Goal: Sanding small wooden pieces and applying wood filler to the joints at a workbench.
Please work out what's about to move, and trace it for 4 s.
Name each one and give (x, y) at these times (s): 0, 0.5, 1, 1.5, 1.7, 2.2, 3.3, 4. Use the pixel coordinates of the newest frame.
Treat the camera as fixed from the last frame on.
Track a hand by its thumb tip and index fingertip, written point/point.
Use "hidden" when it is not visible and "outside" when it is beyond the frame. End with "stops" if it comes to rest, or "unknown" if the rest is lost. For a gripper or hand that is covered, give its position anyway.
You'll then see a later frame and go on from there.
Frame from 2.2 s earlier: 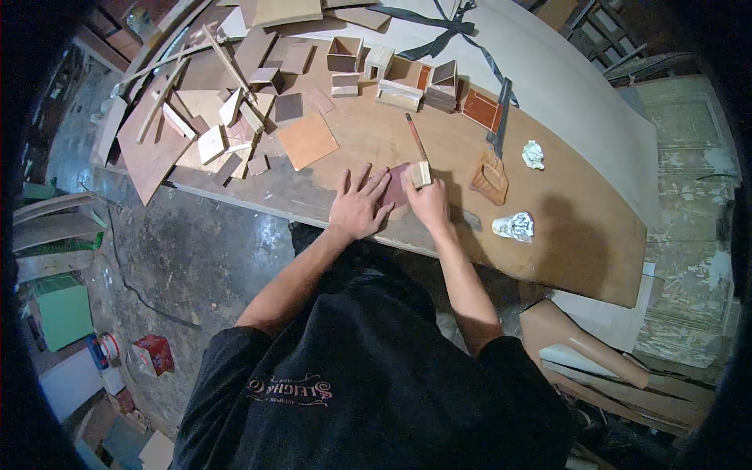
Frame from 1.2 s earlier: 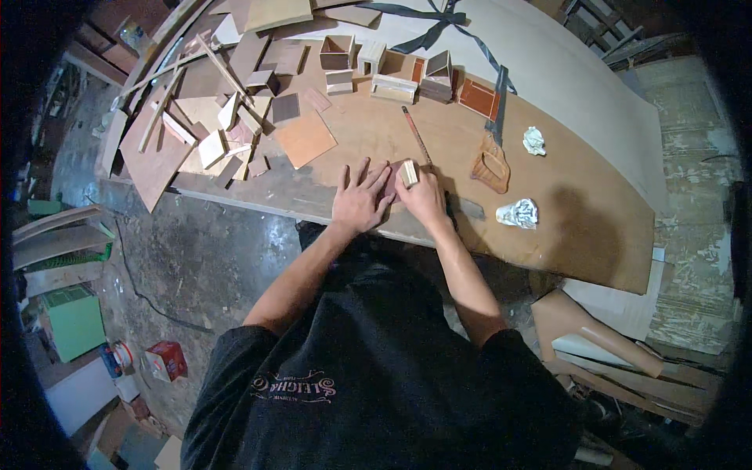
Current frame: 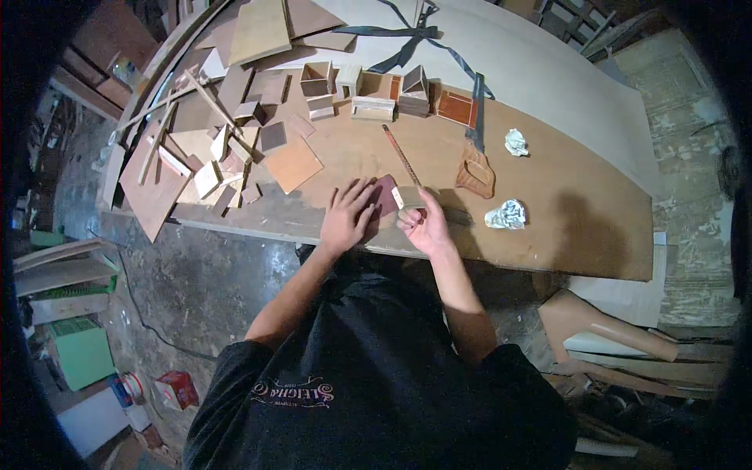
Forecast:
small pale wooden block: (407, 197) (407, 200) (408, 203) (402, 205) (400, 203) (397, 204) (392, 188) (387, 181)
left hand: (371, 207)/(370, 184) (380, 205)/(381, 193) (377, 208)/(377, 200) (371, 210)/(368, 201) (368, 209)/(365, 200) (364, 208)/(362, 196) (361, 211)/(360, 186) (367, 214)/(362, 186)
right hand: (420, 188)/(409, 200) (412, 194)/(404, 201) (409, 197)/(403, 205) (403, 201)/(397, 204) (399, 201)/(394, 202) (396, 201)/(387, 201) (375, 205)/(384, 184) (371, 196)/(387, 176)

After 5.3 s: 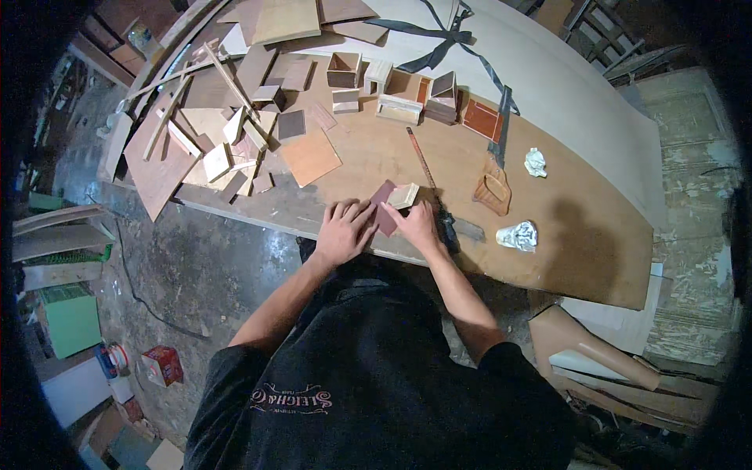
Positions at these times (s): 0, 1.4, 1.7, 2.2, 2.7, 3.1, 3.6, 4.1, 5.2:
small pale wooden block: (403, 196) (402, 181) (405, 190) (415, 190) (417, 203) (400, 224) (429, 195) (429, 208) (405, 195)
left hand: (374, 229)/(372, 206) (379, 215)/(380, 181) stops
right hand: (385, 206)/(399, 193) (386, 183)/(398, 194) (389, 193)/(401, 205) (396, 191)/(407, 200) (395, 201)/(404, 211) (387, 222)/(399, 228) (418, 194)/(413, 200) (411, 206)/(408, 205) (390, 198)/(403, 202)

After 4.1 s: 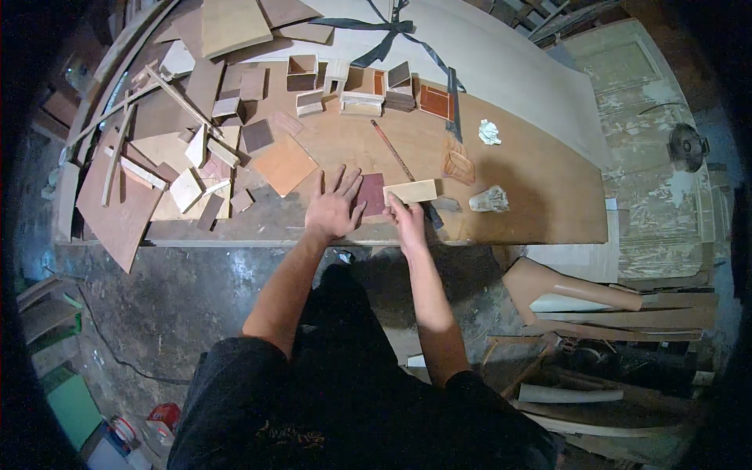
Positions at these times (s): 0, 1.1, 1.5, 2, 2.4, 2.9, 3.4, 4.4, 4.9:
small pale wooden block: (410, 193) (383, 185) (393, 203) (388, 191) (387, 190) (389, 199) (387, 195) (392, 205) (388, 197)
right hand: (393, 194)/(389, 194) (370, 191)/(380, 192) (380, 200)/(388, 202) (372, 193)/(383, 201) (371, 193)/(379, 202) (373, 200)/(379, 201) stops

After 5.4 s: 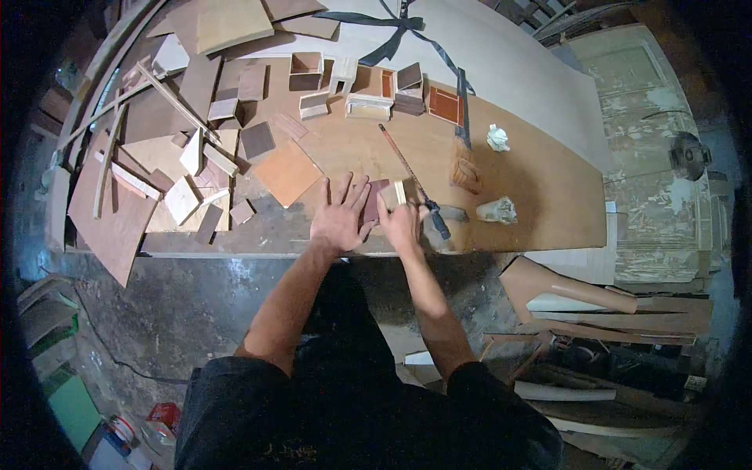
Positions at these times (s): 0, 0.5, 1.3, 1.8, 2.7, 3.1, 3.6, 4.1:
small pale wooden block: (395, 194) (396, 187) (390, 218) (389, 211) (390, 217) (389, 202) (389, 211) (389, 217)
right hand: (377, 196)/(387, 202) (376, 194)/(389, 210) (375, 215)/(387, 217) (376, 210)/(387, 211) (375, 212)/(385, 213) (374, 205)/(384, 206) (374, 208)/(386, 208) (376, 210)/(385, 213)

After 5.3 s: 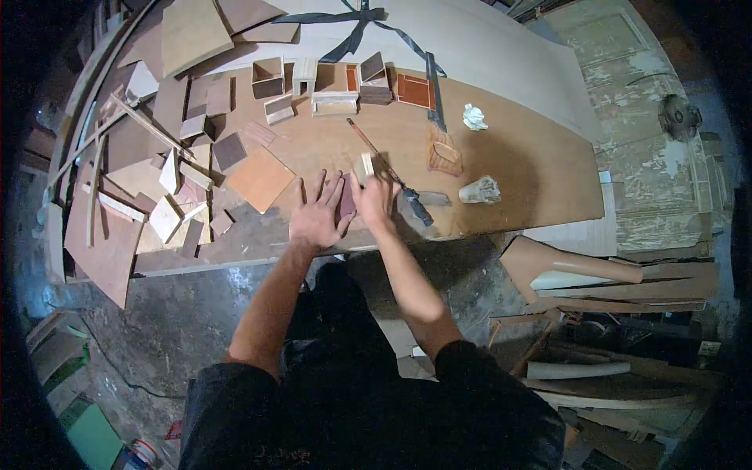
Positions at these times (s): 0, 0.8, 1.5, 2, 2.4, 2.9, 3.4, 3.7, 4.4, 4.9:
small pale wooden block: (364, 167) (364, 211) (367, 158) (366, 158) (364, 180) (386, 183) (408, 181) (407, 176) (385, 186) (384, 186)
maroon sandpaper sheet: (348, 195) (345, 191) (348, 194) (349, 196) (345, 190) (350, 189) (402, 196) (461, 206) stops
right hand: (348, 178)/(361, 182) (348, 208)/(360, 207) (348, 170)/(362, 181) (350, 169)/(364, 176) (348, 184)/(362, 187) (403, 170)/(389, 195) (423, 171)/(410, 203) (424, 167)/(401, 179) (402, 179)/(378, 188) (399, 187)/(377, 199)

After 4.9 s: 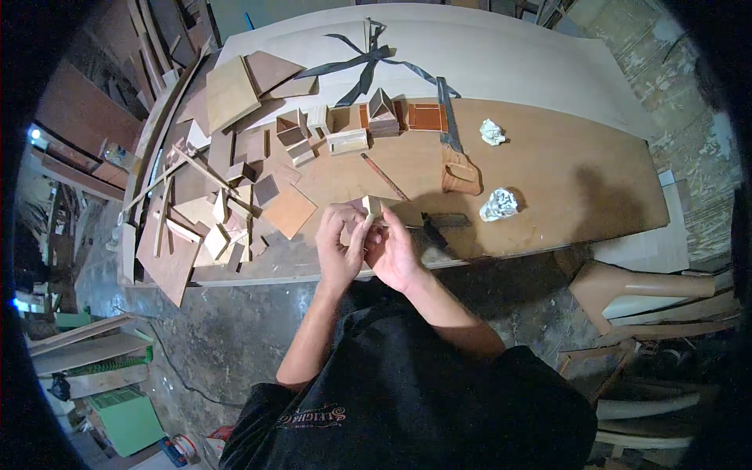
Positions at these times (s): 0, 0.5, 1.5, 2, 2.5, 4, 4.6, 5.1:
small pale wooden block: (371, 208) (381, 207) (369, 221) (367, 222) (392, 211) (359, 193) (366, 195) (388, 211)
maroon sandpaper sheet: (354, 206) (354, 206) (354, 206) (354, 206) (354, 206) (317, 203) (318, 201) (305, 217)
left hand: (364, 220)/(357, 219) (327, 217)/(333, 223) (348, 238)/(338, 212) (348, 238)/(355, 232) (359, 248)/(361, 246) (360, 231)/(345, 205) (359, 229)/(344, 203) (363, 229)/(351, 202)
right hand: (389, 207)/(369, 220) (393, 202)/(380, 229) (355, 229)/(353, 235) (356, 235)/(362, 228) (387, 225)/(395, 211) (353, 205)/(369, 207) (357, 205)/(370, 208) (371, 218)/(383, 221)

